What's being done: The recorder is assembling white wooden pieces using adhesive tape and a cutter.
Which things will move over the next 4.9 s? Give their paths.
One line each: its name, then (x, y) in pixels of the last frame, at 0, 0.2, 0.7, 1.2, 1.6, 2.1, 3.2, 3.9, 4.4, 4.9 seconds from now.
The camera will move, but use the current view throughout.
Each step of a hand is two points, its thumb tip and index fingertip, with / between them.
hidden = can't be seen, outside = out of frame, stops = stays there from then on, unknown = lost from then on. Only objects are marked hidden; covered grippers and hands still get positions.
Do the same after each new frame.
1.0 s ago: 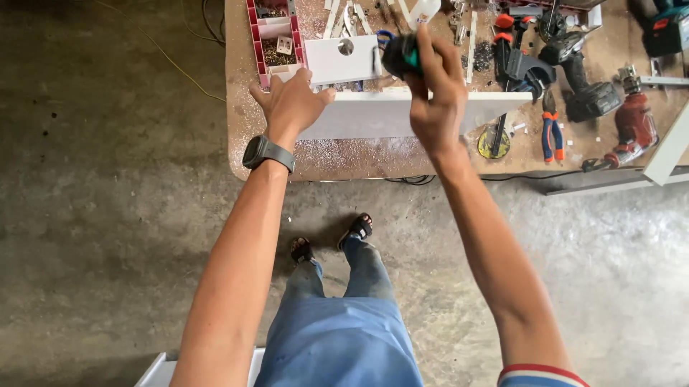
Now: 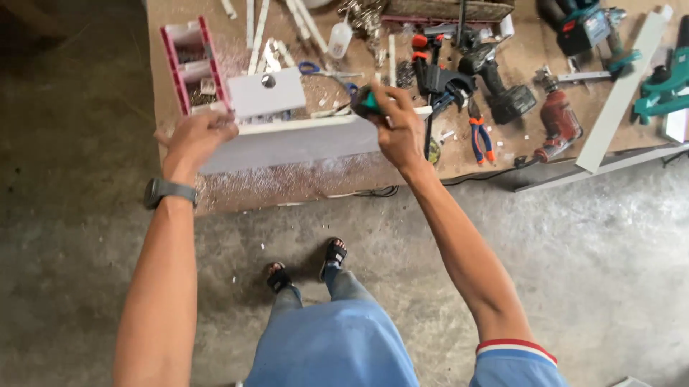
white rectangular wooden panel: (296, 143) (294, 148) (305, 144) (323, 135) (329, 150) (327, 180) (285, 158) (236, 131) stops
black and green edge cutter: (368, 103) (421, 110) (443, 98) (423, 152) (418, 153) stops
left hand: (237, 132)/(230, 124) (236, 134)/(234, 129) (234, 129)/(232, 125) (245, 130)/(244, 110) (268, 138)/(265, 118) (261, 174)/(268, 150) (235, 229)/(239, 229) (210, 210)/(199, 190) (211, 210)/(195, 183) (213, 206)/(198, 184)
right hand: (376, 119)/(374, 85) (424, 114)/(439, 78) (442, 100)/(453, 69) (424, 144)/(426, 140) (402, 125)/(413, 105) (399, 116)/(395, 114) (321, 203)/(312, 208) (301, 168)/(304, 177) stops

